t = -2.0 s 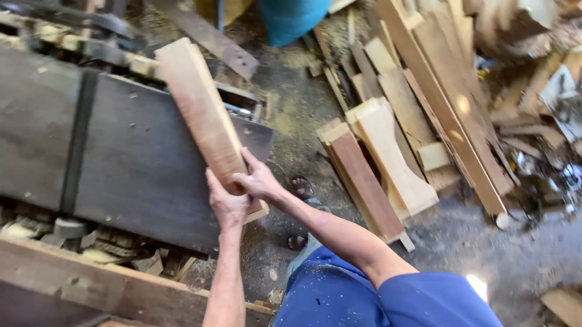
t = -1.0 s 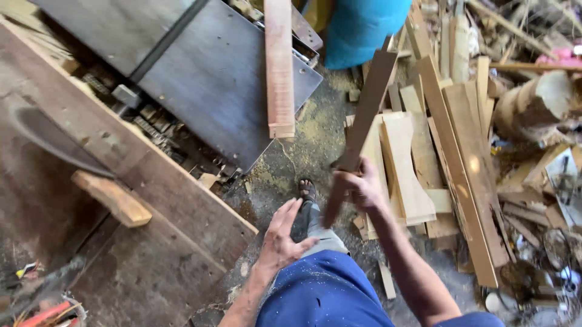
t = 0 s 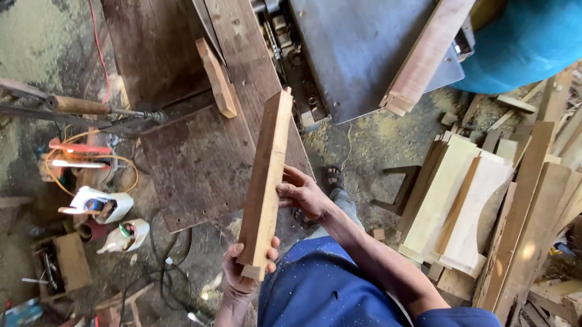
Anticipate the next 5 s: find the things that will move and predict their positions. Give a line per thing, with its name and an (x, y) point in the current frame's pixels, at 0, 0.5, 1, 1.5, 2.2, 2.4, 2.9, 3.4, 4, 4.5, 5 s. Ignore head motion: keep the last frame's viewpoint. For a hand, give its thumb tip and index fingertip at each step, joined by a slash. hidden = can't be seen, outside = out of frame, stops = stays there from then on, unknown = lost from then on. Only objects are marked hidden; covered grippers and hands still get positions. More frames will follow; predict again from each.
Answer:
reddish-brown board with one pale face: (267, 180) (266, 170) (266, 153) (254, 135) (252, 123) (251, 122) (248, 119) (230, 173) (256, 141) (253, 129) (252, 121)
left hand: (243, 246)/(274, 234) (244, 230)/(269, 214) (271, 204)/(275, 196) (254, 172)/(249, 165) (249, 160)/(244, 154) (248, 159)/(242, 152) (246, 156)/(242, 153) (181, 174)/(201, 148) (260, 174)/(240, 156) (253, 160)/(236, 145) (250, 151)/(233, 136)
right hand: (280, 186)/(274, 167) (262, 176)/(266, 158) (262, 161)/(280, 136) (251, 137)/(267, 113) (249, 125)/(264, 102) (248, 123)/(263, 100) (244, 122)/(260, 99) (260, 152)/(255, 125) (255, 136)/(263, 116) (255, 123)/(263, 103) (254, 114)/(263, 96)

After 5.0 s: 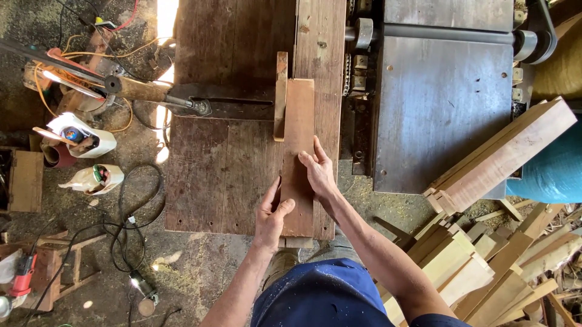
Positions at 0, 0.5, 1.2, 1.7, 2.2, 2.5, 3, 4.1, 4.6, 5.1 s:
reddish-brown board with one pale face: (299, 159) (299, 156) (318, 224) (374, 242) (435, 192) (483, 160) (524, 142) (517, 159) stops
pale yellow wide board: (438, 270) (438, 270) (438, 270) (438, 270) (438, 270) (438, 270) (438, 276) (433, 285) (477, 281) (357, 223)
left hand: (294, 202)/(281, 176) (295, 198)/(281, 172) (296, 257)/(296, 229) (314, 268)/(312, 250) (391, 250)/(381, 197) (459, 205)/(451, 156) (499, 185)/(490, 143) (423, 288)/(438, 261) outside/(391, 322) (310, 325)/(327, 284)
right hand: (303, 152)/(318, 134) (302, 146)/(318, 129) (313, 267)/(316, 226) (373, 265)/(352, 246) (472, 206)/(430, 189) (495, 201)/(486, 184) (472, 274)/(476, 270) (454, 304)/(456, 299) outside (391, 315)/(381, 274)

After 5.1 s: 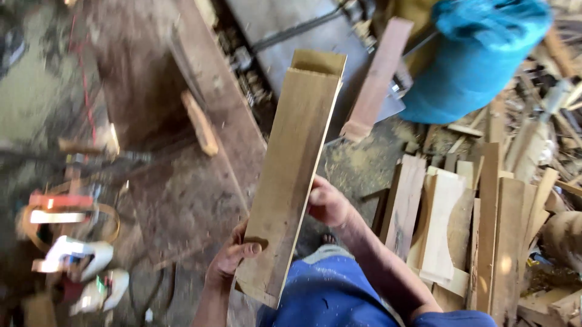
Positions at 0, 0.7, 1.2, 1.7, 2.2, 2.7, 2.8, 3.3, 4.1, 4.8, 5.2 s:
pale yellow wide board: (289, 177) (262, 206) (263, 197) (257, 183) (255, 175) (255, 174) (255, 174) (254, 173) (252, 170) stops
left hand: (259, 248)/(270, 221) (252, 249)/(243, 227) (248, 225)/(240, 211) (236, 202)/(224, 192) (230, 190)/(220, 181) (228, 187)/(218, 178) (229, 187)/(219, 178) (231, 189)/(221, 181) (229, 186)/(220, 177) (231, 189)/(222, 180) (226, 180)/(216, 172)
right hand: (305, 201)/(289, 181) (260, 191)/(260, 172) (261, 202)/(269, 178) (251, 180)/(256, 161) (247, 170)/(252, 152) (249, 168)/(253, 150) (248, 167)/(252, 150) (245, 165)/(249, 148) (244, 163)/(249, 144) stops

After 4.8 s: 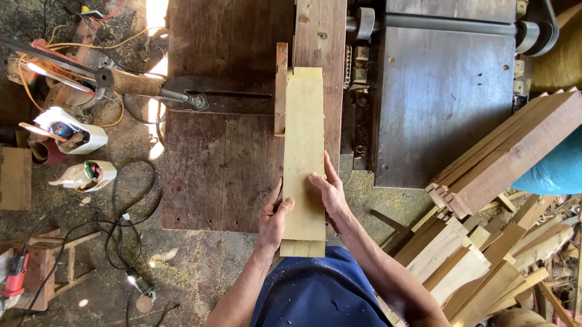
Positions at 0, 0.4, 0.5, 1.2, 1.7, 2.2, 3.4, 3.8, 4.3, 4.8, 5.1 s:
pale yellow wide board: (304, 159) (305, 157) (305, 156) (305, 151) (305, 188) (320, 198) (308, 259) (306, 192) (306, 168) (307, 162) (306, 157)
left hand: (289, 201)/(281, 181) (292, 197)/(282, 176) (291, 197)/(282, 176) (290, 192)/(281, 173) (290, 238)/(282, 214) (296, 261)/(290, 222) outside (292, 247)/(289, 215) (292, 224)/(283, 195) (292, 215)/(283, 187) (288, 208)/(277, 184)
right hand: (315, 173)/(329, 150) (316, 171)/(329, 148) (315, 170)/(329, 148) (316, 163)/(328, 142) (309, 200)/(323, 186) (324, 271)/(319, 223) (313, 215)/(319, 204) (341, 201)/(333, 178) (312, 183)/(327, 157) (313, 176)/(328, 151) (316, 169)/(329, 145)

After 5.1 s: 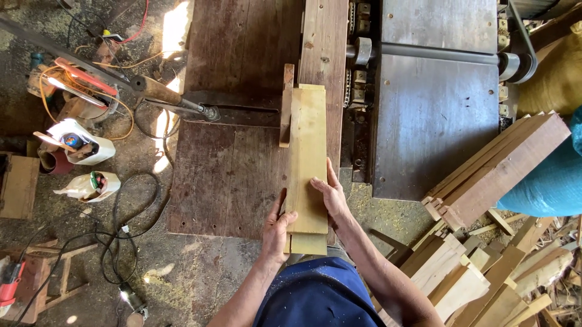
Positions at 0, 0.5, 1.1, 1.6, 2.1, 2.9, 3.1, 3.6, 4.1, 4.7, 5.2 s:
pale yellow wide board: (308, 167) (305, 203) (310, 220) (321, 241) (350, 241) (437, 160) (451, 154) stops
tan wide wooden board: (434, 270) (434, 270) (434, 270) (434, 270) (434, 270) (434, 270) (434, 270) (445, 281) outside (474, 279) (355, 237)
left hand: (290, 213)/(280, 191) (288, 256)/(282, 229) (271, 272)/(265, 240) (254, 283)/(251, 266) outside/(315, 255) (427, 179)/(420, 154) (436, 173)/(430, 153) (408, 209)/(438, 176) outside/(447, 306) (368, 320)/(371, 283) (301, 287)/(301, 263)
right hand: (317, 178)/(330, 157) (311, 195)/(323, 189) (313, 284)/(299, 257) (332, 280)/(296, 259) (336, 220)/(325, 223) (481, 265)/(476, 261) (444, 283)/(440, 283) (410, 280)/(440, 295) outside/(458, 317) (419, 288)/(406, 262) (365, 213)/(337, 208)

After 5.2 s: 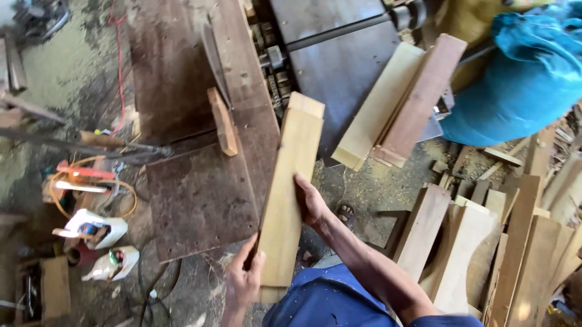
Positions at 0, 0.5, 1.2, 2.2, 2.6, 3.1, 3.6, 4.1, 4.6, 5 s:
tan wide wooden board: (289, 193) (263, 200) (252, 176) (253, 172) (251, 167) (252, 167) (253, 167) (251, 162) stops
left hand: (259, 253)/(256, 235) (249, 245)/(245, 234) (243, 216)/(237, 206) (241, 210)/(236, 200) (243, 208)/(237, 198) (246, 213)/(240, 202) (250, 214)/(244, 204) (246, 209)/(242, 199) stops
right hand: (303, 174)/(285, 182) (274, 197)/(267, 188) (262, 190)/(275, 169) (269, 184)/(279, 162) (263, 181)/(272, 161) (262, 184)/(273, 162) (263, 186)/(272, 164) (260, 181)/(270, 159) (261, 183)/(271, 160) (258, 177)/(268, 154)

